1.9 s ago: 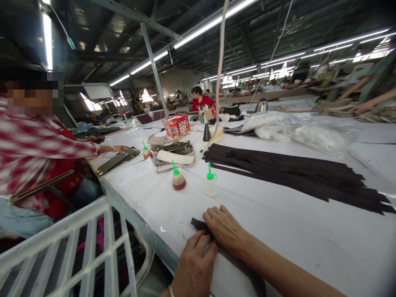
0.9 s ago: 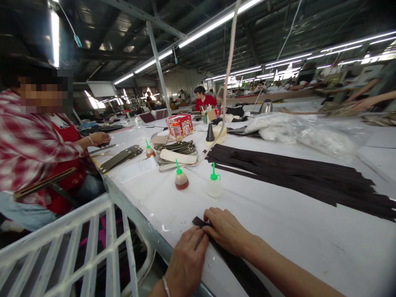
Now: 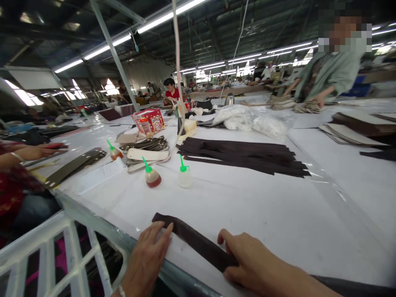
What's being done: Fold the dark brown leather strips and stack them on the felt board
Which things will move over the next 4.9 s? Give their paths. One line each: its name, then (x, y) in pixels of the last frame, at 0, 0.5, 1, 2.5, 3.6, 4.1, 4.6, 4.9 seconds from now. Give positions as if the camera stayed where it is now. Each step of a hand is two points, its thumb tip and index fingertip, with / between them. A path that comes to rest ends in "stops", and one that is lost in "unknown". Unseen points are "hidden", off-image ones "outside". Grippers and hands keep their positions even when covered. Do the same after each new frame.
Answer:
dark brown leather strip: (228, 264) (311, 284) (271, 265) (275, 250) (289, 258) (301, 261) (305, 263) (303, 265)
left hand: (167, 238)/(173, 224) (190, 254)/(194, 234) (198, 248)/(203, 235) (190, 234)/(198, 225) (204, 233)/(215, 226) (213, 242)/(222, 232) (214, 243)/(223, 233) (212, 245)/(226, 233)

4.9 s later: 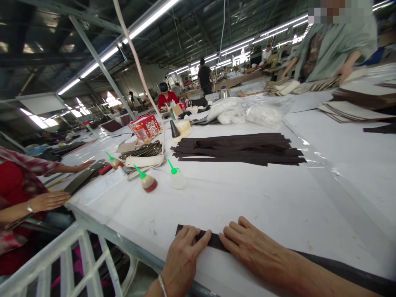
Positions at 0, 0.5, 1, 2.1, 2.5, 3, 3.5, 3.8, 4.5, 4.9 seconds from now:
dark brown leather strip: (285, 254) (280, 255) (285, 259) (312, 270) (309, 270) (303, 270) (290, 267) (270, 260) (271, 260) (280, 265)
left hand: (200, 242)/(213, 230) (196, 245)/(221, 232) (225, 256)/(239, 239) (236, 260)/(250, 242) (237, 258)/(255, 245) (234, 258)/(262, 246) (221, 258)/(254, 244) (216, 247)/(240, 234) (218, 244)/(232, 233) (261, 268)/(277, 250)
right hand: (232, 245)/(225, 247) (249, 250)/(244, 254) (252, 252)/(248, 254) (273, 258)/(269, 261) (282, 260)/(272, 260) (307, 268)/(300, 273) (318, 275)/(313, 283) (285, 265)/(281, 270) (287, 268)/(283, 272) (299, 273)/(291, 272)

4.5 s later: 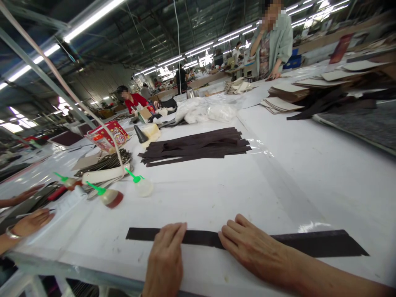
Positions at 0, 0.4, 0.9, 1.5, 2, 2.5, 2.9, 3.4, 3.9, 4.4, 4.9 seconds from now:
dark brown leather strip: (218, 240) (225, 242) (232, 244) (235, 244) (236, 244) (228, 243) (227, 243) (223, 243) (240, 250) (251, 252) (258, 254)
left hand: (175, 241)/(188, 226) (211, 250)/(223, 230) (210, 250)/(229, 232) (211, 251)/(240, 234) (239, 255)/(258, 236) (247, 257)/(268, 240) (246, 256)/(276, 243) (252, 254)/(282, 245) (284, 274)/(311, 256) (287, 269)/(324, 255) (298, 271)/(336, 259)
right hand: (229, 242)/(227, 247) (237, 244)/(233, 245) (256, 247)/(250, 249) (273, 251)/(262, 252) (281, 254)/(273, 255) (295, 259)/(287, 258) (312, 265)/(303, 263) (333, 269)/(323, 270) (348, 273)/(332, 267) (391, 285)/(357, 271) outside/(377, 279)

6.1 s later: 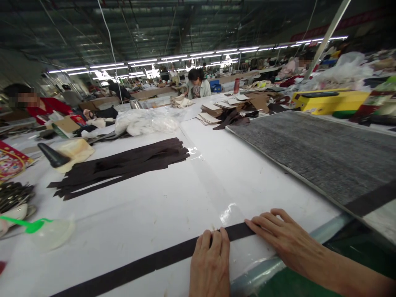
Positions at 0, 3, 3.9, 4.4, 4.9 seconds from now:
dark brown leather strip: (167, 257) (150, 166) (144, 169) hidden hidden
left hand: (216, 250)/(224, 228) (117, 170)/(114, 168) (110, 180)/(103, 179) unknown
right hand: (274, 234)/(247, 224) (187, 153)/(184, 154) (176, 162)/(166, 165) (181, 172)/(175, 169) (362, 197)/(342, 193)

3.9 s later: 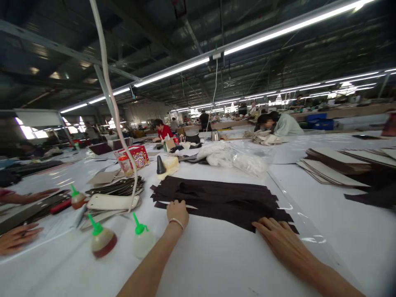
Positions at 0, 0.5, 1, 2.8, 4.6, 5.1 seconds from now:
right hand: (272, 233)/(253, 225) (294, 268)/(281, 253) unknown

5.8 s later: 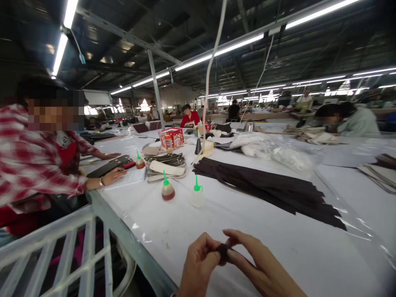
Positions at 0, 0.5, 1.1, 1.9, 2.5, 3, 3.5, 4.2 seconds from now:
dark brown leather strip: (223, 254) (224, 258) outside outside (265, 282) (259, 278) stops
left hand: (222, 252)/(219, 253) (219, 246)/(215, 251) (205, 238)/(200, 237) (205, 240)/(201, 241) (188, 243)/(193, 233) (189, 254)/(197, 244) (188, 254)/(195, 243) (187, 254)/(194, 241)
right hand: (231, 249)/(225, 235) (229, 265)/(223, 262) outside unknown

